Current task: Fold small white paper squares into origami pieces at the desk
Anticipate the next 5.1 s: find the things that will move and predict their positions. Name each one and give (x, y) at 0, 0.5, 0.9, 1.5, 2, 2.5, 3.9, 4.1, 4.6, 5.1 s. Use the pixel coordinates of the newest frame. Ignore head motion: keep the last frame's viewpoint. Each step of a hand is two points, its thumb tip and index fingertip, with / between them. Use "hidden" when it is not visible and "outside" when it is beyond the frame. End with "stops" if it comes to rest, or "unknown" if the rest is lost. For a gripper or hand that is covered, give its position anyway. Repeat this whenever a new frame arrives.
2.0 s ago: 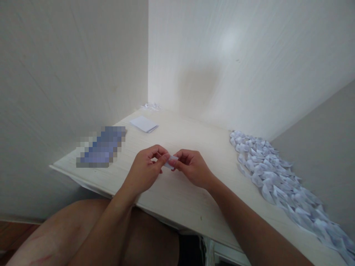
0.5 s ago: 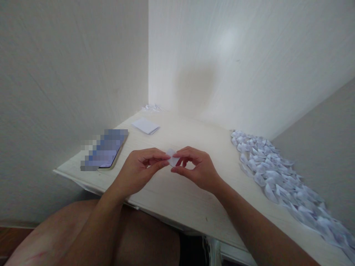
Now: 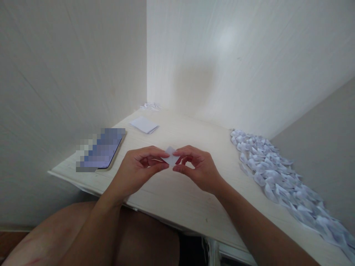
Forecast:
small white folded origami paper: (171, 157) (172, 156) (172, 156) (174, 156) (175, 156) (174, 156) (172, 164) (172, 165) (171, 168) (172, 165)
right hand: (172, 169)/(172, 156) (173, 165)/(172, 156) (173, 165)/(173, 156) (176, 159)/(176, 159) (174, 161)/(174, 161) (175, 157)/(180, 157) (172, 163)/(171, 164) (172, 163)/(171, 163) (169, 169)/(170, 166) (172, 164)/(179, 162)

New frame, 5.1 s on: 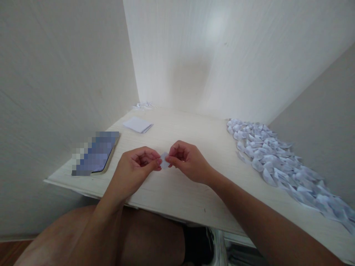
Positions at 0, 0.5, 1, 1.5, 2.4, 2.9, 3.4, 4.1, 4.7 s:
small white folded origami paper: (165, 160) (163, 159) (165, 156) (166, 153) (160, 155) (162, 156) stops
left hand: (165, 159)/(161, 159) (166, 164)/(163, 156) (164, 160)/(164, 153) (164, 161)/(165, 152) (166, 157)/(165, 152) (160, 154)/(162, 148) (159, 155)/(161, 152) (163, 157)/(162, 154) (165, 158)/(163, 156)
right hand: (164, 159)/(172, 157) (163, 164)/(163, 157) (165, 160)/(163, 153) (169, 155)/(168, 147) (165, 154)/(164, 152) (165, 157)/(165, 153) (167, 156)/(166, 154) stops

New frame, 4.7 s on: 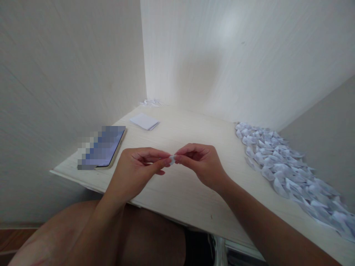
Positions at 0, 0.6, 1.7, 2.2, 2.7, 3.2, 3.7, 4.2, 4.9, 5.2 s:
left hand: (175, 158)/(172, 156) (174, 161)/(169, 155) (169, 151)/(169, 148) (171, 150)/(170, 148) (171, 152)/(170, 149) (172, 156)/(170, 149) (173, 157)/(173, 147) (174, 158)/(170, 150) (174, 155)/(172, 150) (172, 155)/(172, 150)
right hand: (174, 158)/(176, 156) (173, 160)/(176, 151) (177, 159)/(176, 150) (178, 158)/(176, 150) (179, 155)/(178, 150) (179, 159)/(178, 148) (178, 158)/(176, 151) (174, 157)/(173, 152) stops

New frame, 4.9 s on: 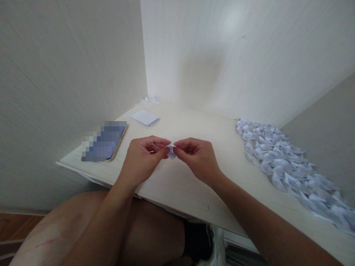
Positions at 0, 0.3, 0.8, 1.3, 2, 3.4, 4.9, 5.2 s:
small white folded origami paper: (171, 151) (170, 150) (172, 151) (173, 151) (175, 151) (178, 154) (172, 150) (172, 152)
left hand: (173, 148)/(171, 143) (171, 148)/(171, 143) (172, 149)/(173, 146) (172, 149)/(173, 146) (176, 149)/(175, 146) (172, 151)/(177, 151) (167, 151)/(167, 154) (167, 153)/(167, 156)
right hand: (172, 149)/(173, 147) (173, 148)/(172, 146) (176, 149)/(173, 148) (176, 149)/(172, 149) (180, 148)/(176, 150) (181, 150)/(178, 149) (180, 151)/(178, 155) (181, 150)/(179, 157)

